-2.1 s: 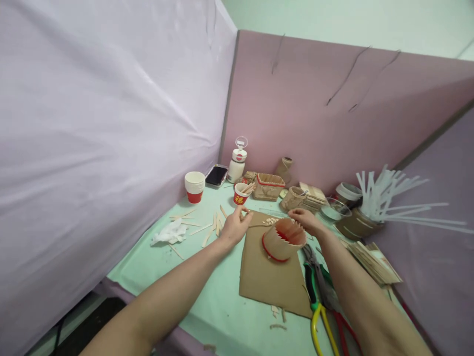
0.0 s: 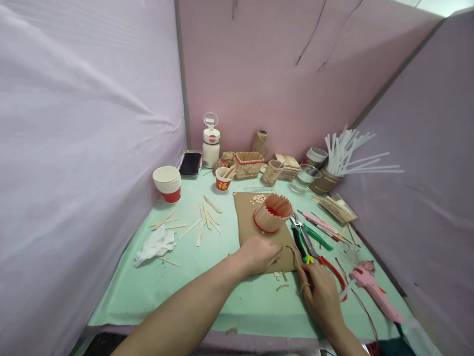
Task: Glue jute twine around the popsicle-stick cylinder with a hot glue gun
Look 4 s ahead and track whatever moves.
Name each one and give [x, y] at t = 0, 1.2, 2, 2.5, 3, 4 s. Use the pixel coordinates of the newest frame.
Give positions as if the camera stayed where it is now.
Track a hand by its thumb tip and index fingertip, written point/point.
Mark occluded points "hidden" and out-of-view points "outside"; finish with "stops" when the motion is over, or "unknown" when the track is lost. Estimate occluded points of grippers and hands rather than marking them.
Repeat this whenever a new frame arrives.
popsicle-stick cylinder with red base: [273, 214] [273, 214] [271, 208] [258, 207] [259, 210] [262, 212]
left hand: [280, 257]/[273, 257] [270, 235]/[261, 243] [278, 229]/[270, 202] [270, 221]/[254, 197] [269, 223]/[255, 201] [271, 232]/[257, 195]
right hand: [297, 271]/[298, 273] [302, 274]/[294, 268] [275, 226]/[280, 199] [269, 228]/[274, 201] [273, 228]/[271, 206] [271, 204]/[276, 207]

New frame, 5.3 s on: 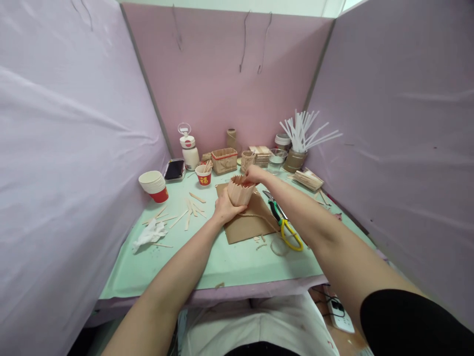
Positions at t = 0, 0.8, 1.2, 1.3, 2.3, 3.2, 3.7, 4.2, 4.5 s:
popsicle-stick cylinder with red base: [240, 192] [232, 182] [239, 186] [239, 187] [244, 188] [247, 191] [246, 189] [238, 185] [239, 186]
left hand: [246, 206]/[230, 186] [240, 193]/[226, 184] [240, 199]/[228, 183] [240, 200]/[229, 184] [245, 204]/[231, 181] [251, 211]/[237, 183] [248, 206]/[236, 183] [239, 196]/[234, 182] [238, 195]/[235, 182]
right hand: [242, 186]/[246, 183] [244, 180]/[241, 177] [239, 202]/[241, 180] [240, 202]/[243, 178] [244, 201]/[247, 178] [252, 198]/[254, 170] [247, 195]/[250, 175] [244, 191]/[244, 177] [242, 193]/[243, 180]

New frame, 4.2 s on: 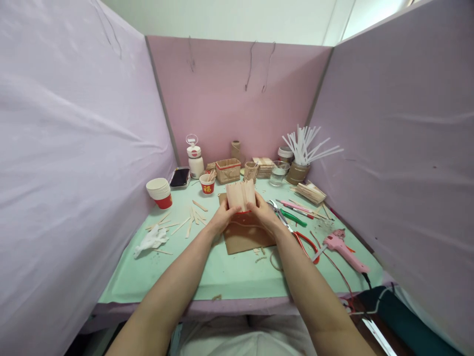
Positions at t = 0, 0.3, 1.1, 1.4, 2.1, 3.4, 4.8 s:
length of jute twine: [257, 226] [257, 226] [257, 226] [257, 226] [247, 219] [240, 220] [235, 239]
left hand: [241, 206]/[237, 193] [240, 206]/[238, 192] [240, 218]/[240, 198] [229, 219]/[225, 218] [228, 227]/[227, 227] [242, 224]/[241, 223] [222, 196]/[222, 199]
right hand: [246, 202]/[247, 188] [244, 203]/[246, 190] [242, 219]/[245, 198] [258, 217]/[260, 212] [259, 221]/[261, 224] [249, 222]/[248, 226] [265, 229]/[263, 229]

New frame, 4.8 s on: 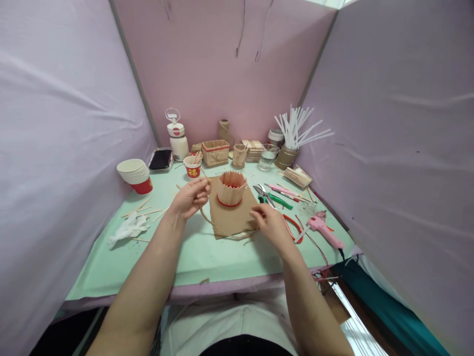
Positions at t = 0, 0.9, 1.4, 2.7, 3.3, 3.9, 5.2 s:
length of jute twine: [226, 236] [238, 244] [239, 245] [235, 246] [237, 246] [239, 245] [244, 236]
scissors with yellow and red handles: [286, 220] [285, 200] [293, 203] [254, 224] [279, 207] stops
left hand: [208, 180]/[208, 183] [232, 199]/[232, 203] [232, 199]/[231, 202] [235, 207]/[236, 209] [235, 207]/[238, 206] [228, 202]/[228, 200] [222, 206]/[223, 208]
right hand: [253, 213]/[251, 214] [281, 206]/[287, 201] [277, 207]/[294, 199] [251, 230]/[258, 227] [278, 211]/[285, 210] [265, 205]/[267, 203] [236, 206]/[240, 208]

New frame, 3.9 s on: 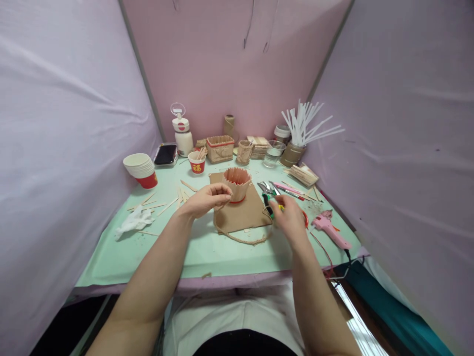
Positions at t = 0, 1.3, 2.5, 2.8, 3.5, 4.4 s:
popsicle-stick cylinder with red base: [236, 184] [236, 184] [236, 183] [239, 178] [245, 175] [233, 177]
length of jute twine: [241, 241] [247, 233] [250, 229] [251, 226] hidden [247, 227]
left hand: [232, 198]/[231, 196] [225, 202]/[226, 204] [231, 200]/[230, 184] [232, 194]/[230, 178] [233, 192]/[234, 177] [241, 197]/[217, 171]
right hand: [269, 202]/[271, 200] [239, 202]/[243, 205] [244, 198]/[245, 185] [244, 192]/[249, 182] unknown

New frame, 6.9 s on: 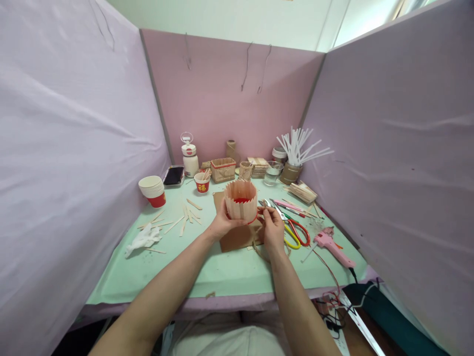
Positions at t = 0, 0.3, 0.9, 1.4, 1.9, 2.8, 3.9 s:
popsicle-stick cylinder with red base: [241, 201] [242, 203] [251, 209] [245, 205] [235, 196] stops
length of jute twine: [254, 244] [254, 244] [255, 246] [254, 246] [255, 247] [259, 259] [259, 259]
pink hot glue gun: [332, 246] [332, 246] [332, 246] [332, 246] [332, 246] [323, 239] [307, 232]
left hand: [247, 222]/[235, 194] [249, 223]/[234, 194] [251, 224]/[244, 203] [247, 219]/[239, 200] [240, 210]/[230, 194] [234, 203]/[233, 192] [234, 205]/[234, 195]
right hand: [265, 209]/[262, 209] [264, 210]/[261, 208] [264, 209]/[265, 211] [263, 210]/[261, 212] [261, 211]/[258, 211] [309, 228]/[311, 224] [308, 236]/[294, 236]

